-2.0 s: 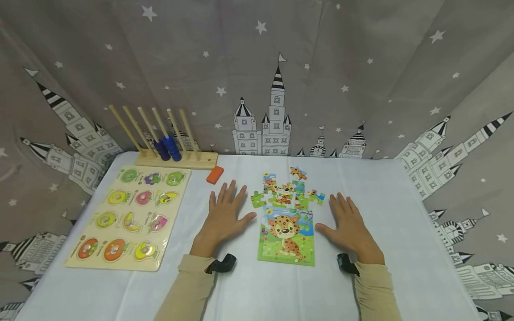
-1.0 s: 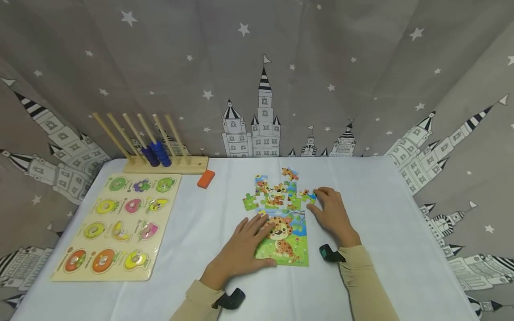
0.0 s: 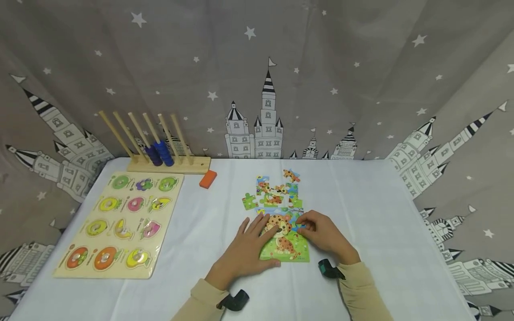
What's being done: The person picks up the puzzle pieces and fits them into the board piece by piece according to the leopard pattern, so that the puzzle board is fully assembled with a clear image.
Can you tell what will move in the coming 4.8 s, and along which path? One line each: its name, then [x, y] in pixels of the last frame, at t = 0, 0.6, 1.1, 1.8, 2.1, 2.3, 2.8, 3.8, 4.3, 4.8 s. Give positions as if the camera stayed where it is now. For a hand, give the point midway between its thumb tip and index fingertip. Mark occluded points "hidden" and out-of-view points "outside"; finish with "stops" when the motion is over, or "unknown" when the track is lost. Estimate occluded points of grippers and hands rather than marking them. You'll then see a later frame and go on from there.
green corner jigsaw piece: [296, 203] [296, 203] [296, 203] [295, 202] [294, 201] [295, 201] [304, 196] [300, 229] [299, 236] [298, 236]
right hand: [287, 227] [288, 228] [292, 213] [284, 201] [284, 199] [285, 197] [294, 195] [291, 226] [286, 235] [284, 237]

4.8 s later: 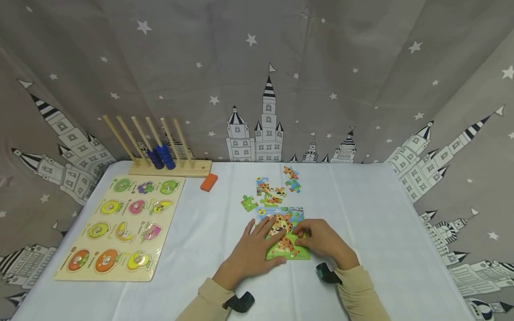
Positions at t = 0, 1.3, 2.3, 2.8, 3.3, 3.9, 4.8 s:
blue corner jigsaw piece: [293, 185] [293, 185] [293, 185] [293, 185] [293, 185] [293, 183] [298, 213]
right hand: [284, 239] [285, 239] [288, 238] [287, 235] [289, 208] [283, 184] [283, 210]

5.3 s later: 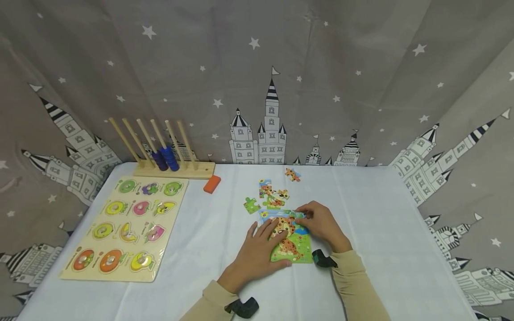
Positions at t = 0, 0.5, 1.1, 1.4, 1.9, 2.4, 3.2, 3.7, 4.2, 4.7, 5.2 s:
leopard forehead jigsaw piece: [293, 175] [293, 175] [293, 175] [293, 175] [293, 174] [290, 216] [286, 219] stops
right hand: [286, 216] [287, 218] [292, 196] [287, 176] [286, 174] [279, 213] [276, 220] [276, 218] [278, 220] [275, 198] [272, 197]

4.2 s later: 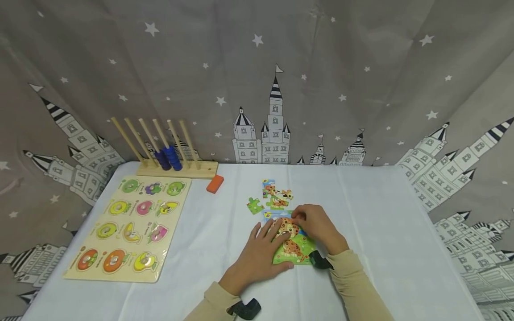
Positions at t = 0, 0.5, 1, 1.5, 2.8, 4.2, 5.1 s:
leopard face jigsaw piece: [285, 195] [286, 197] [286, 196] [286, 196] [287, 235] stops
right hand: [282, 220] [279, 197] [276, 196] [275, 197] [276, 236] [277, 227] [269, 203]

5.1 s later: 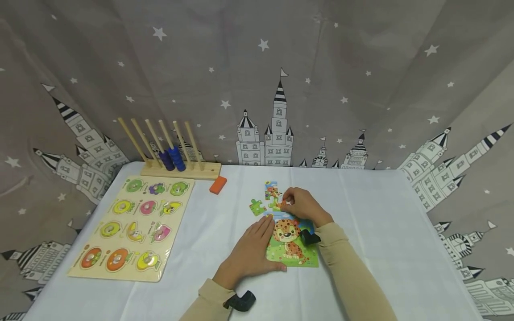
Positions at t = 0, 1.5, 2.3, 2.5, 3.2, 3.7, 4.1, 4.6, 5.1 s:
leopard paws and grass jigsaw piece: [281, 205] [290, 248] stops
sky and leopard ear jigsaw piece: [271, 187] [271, 187] [271, 187] [271, 187] [272, 187] [273, 188] [274, 206] [273, 222] [273, 221]
right hand: [272, 204] [282, 250] [283, 251] [281, 240] [263, 185] [262, 185] [266, 200] [264, 217] [267, 222]

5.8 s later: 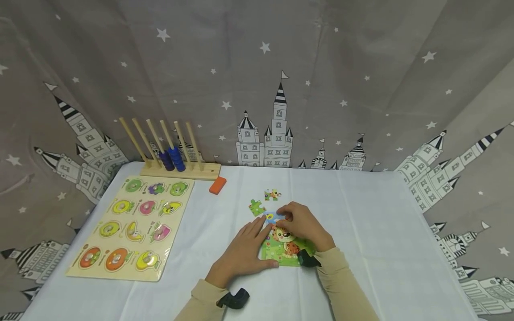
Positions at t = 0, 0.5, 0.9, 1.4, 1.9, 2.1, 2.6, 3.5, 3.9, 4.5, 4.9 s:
leopard cheek and flowers jigsaw piece: [272, 194] [273, 194] [274, 194] [282, 200] [277, 229] [274, 231] [273, 234] stops
right hand: [267, 216] [265, 193] [265, 194] [276, 196] [275, 223] [272, 229] [269, 232] [269, 238] stops

